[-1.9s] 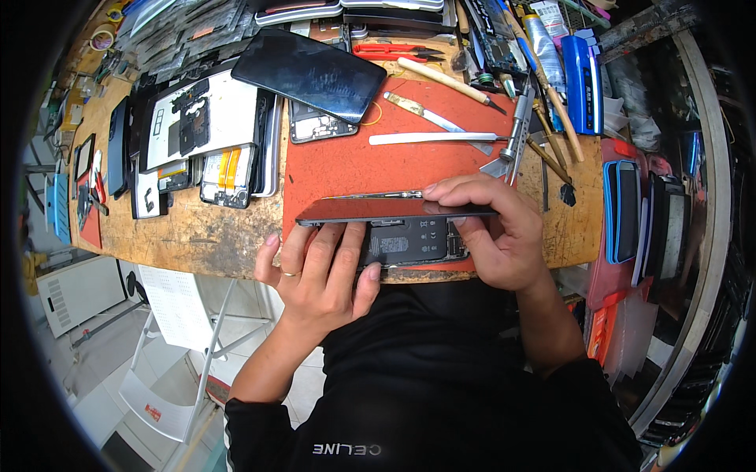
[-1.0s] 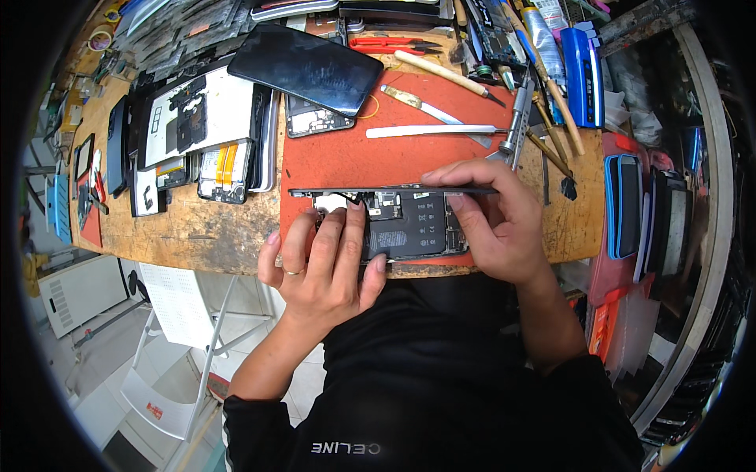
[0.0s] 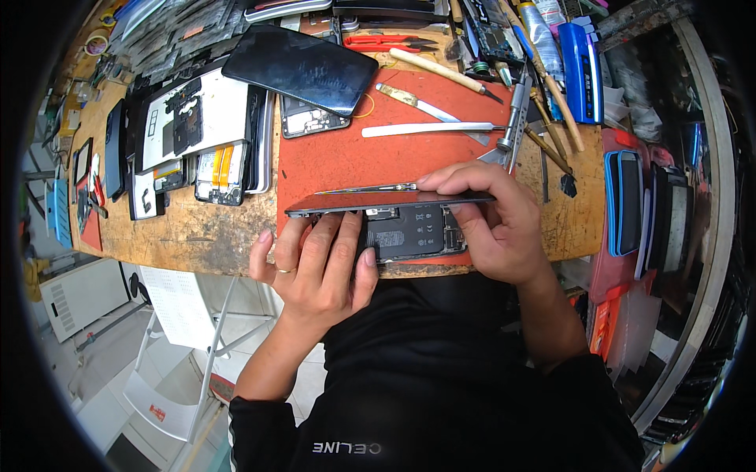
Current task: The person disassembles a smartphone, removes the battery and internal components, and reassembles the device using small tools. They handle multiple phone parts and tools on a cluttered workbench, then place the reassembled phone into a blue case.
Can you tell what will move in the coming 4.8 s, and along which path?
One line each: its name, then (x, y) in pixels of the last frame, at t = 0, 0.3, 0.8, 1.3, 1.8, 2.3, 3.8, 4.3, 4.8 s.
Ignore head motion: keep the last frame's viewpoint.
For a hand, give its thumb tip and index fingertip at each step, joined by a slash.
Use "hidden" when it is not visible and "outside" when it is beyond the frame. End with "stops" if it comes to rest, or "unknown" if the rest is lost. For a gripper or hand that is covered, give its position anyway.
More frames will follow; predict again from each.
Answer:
left hand: (365, 251)/(347, 215) (370, 251)/(347, 211) (369, 251)/(347, 211) (377, 248)/(349, 210) (375, 258)/(361, 220) (395, 260)/(381, 221) (390, 277)/(372, 227) (367, 263)/(347, 219) (372, 257)/(345, 214)
right hand: (451, 202)/(442, 188) (451, 200)/(441, 187) (447, 190)/(439, 175) (446, 188)/(440, 172) (443, 189)/(437, 173) (444, 200)/(439, 180) (442, 196)/(439, 178) stops

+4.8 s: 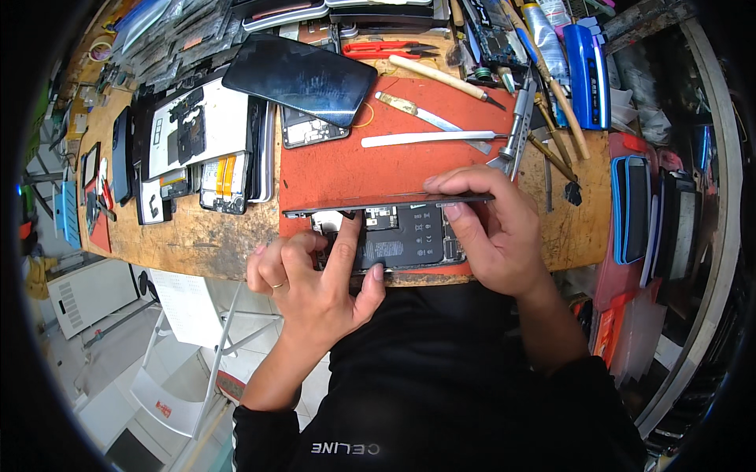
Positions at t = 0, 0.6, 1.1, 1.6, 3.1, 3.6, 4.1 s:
black smartphone with opened screen: (386, 232) (384, 230) (388, 231) (386, 230) (398, 230) (399, 229) (398, 219)
left hand: (374, 264)/(347, 221) (384, 269)/(363, 221) (394, 265)/(367, 212) (330, 290)/(306, 260) (349, 276)/(341, 206) (369, 267)/(357, 196) (353, 274)/(346, 204)
right hand: (446, 202)/(442, 185) (442, 204)/(439, 189) (450, 203)/(442, 186) (444, 228)/(440, 186) unknown

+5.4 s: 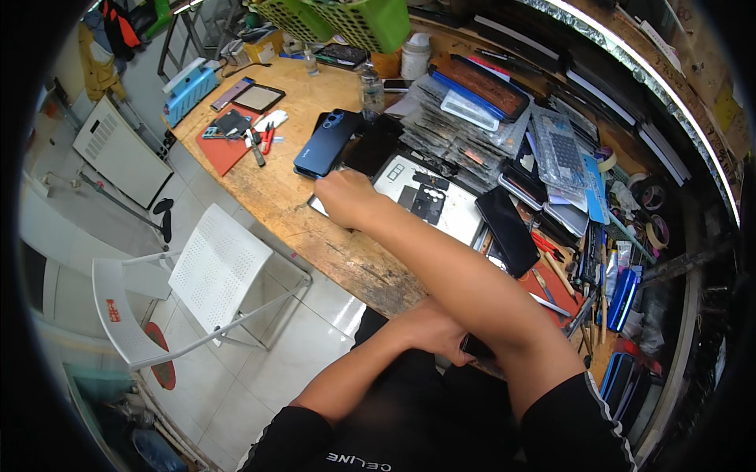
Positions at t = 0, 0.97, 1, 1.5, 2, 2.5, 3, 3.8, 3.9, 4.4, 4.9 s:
small metal connector bracket: hidden hidden hidden hidden (553, 345) (551, 347) (550, 347) (564, 347) (573, 350) (498, 353) (490, 328)
left hand: (459, 365)/(477, 327) (444, 358)/(473, 316) (445, 357)/(472, 315) (439, 351)/(470, 309) (444, 354)/(476, 310) (448, 359)/(480, 314) (450, 360)/(479, 315) (446, 357)/(485, 299) (449, 357)/(491, 299) (484, 320)/(482, 306) (473, 318)/(486, 309)
right hand: (332, 205)/(331, 202) (554, 350)/(558, 343) (559, 349)/(562, 341) (551, 342)/(555, 335) (548, 351)/(553, 347) (547, 354)/(553, 351) (547, 354)/(552, 350) (559, 357)/(567, 350) (566, 359)/(574, 353) (506, 369)/(511, 358) (491, 351)/(493, 334)

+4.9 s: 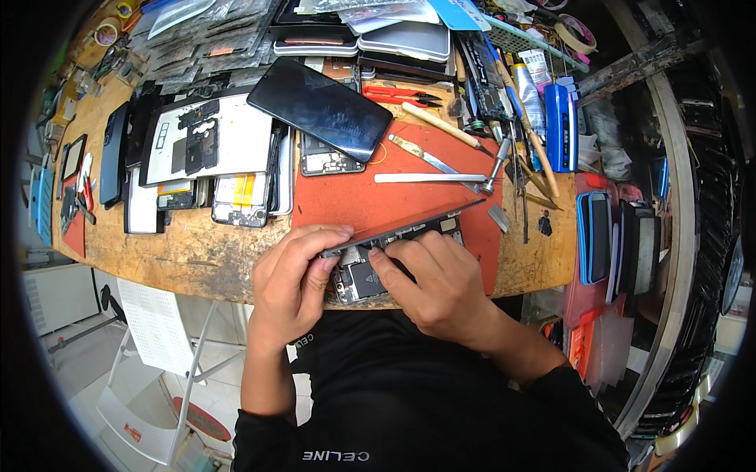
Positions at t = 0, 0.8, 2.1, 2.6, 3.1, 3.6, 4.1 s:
black smartphone with opened screen: (384, 254) (386, 248) (418, 246) stops
brass precision screwdriver: (540, 202) (540, 202) (554, 175) (163, 207) (154, 210) (150, 201) (229, 192)
white screen panel tray: (143, 208) (143, 208) (147, 204) (152, 220) stops
left hand: (334, 251)/(341, 233) (324, 248)/(339, 224) (183, 222)/(133, 211) (144, 240)/(138, 233) (146, 239)/(146, 236) (146, 240)/(146, 237) (224, 250)/(216, 243)
right hand: (392, 276)/(381, 254) (395, 274)/(385, 263) (538, 176)/(541, 175) (171, 207)/(149, 186) (157, 202)/(146, 189) (154, 193)/(142, 179) (237, 172)/(227, 140)

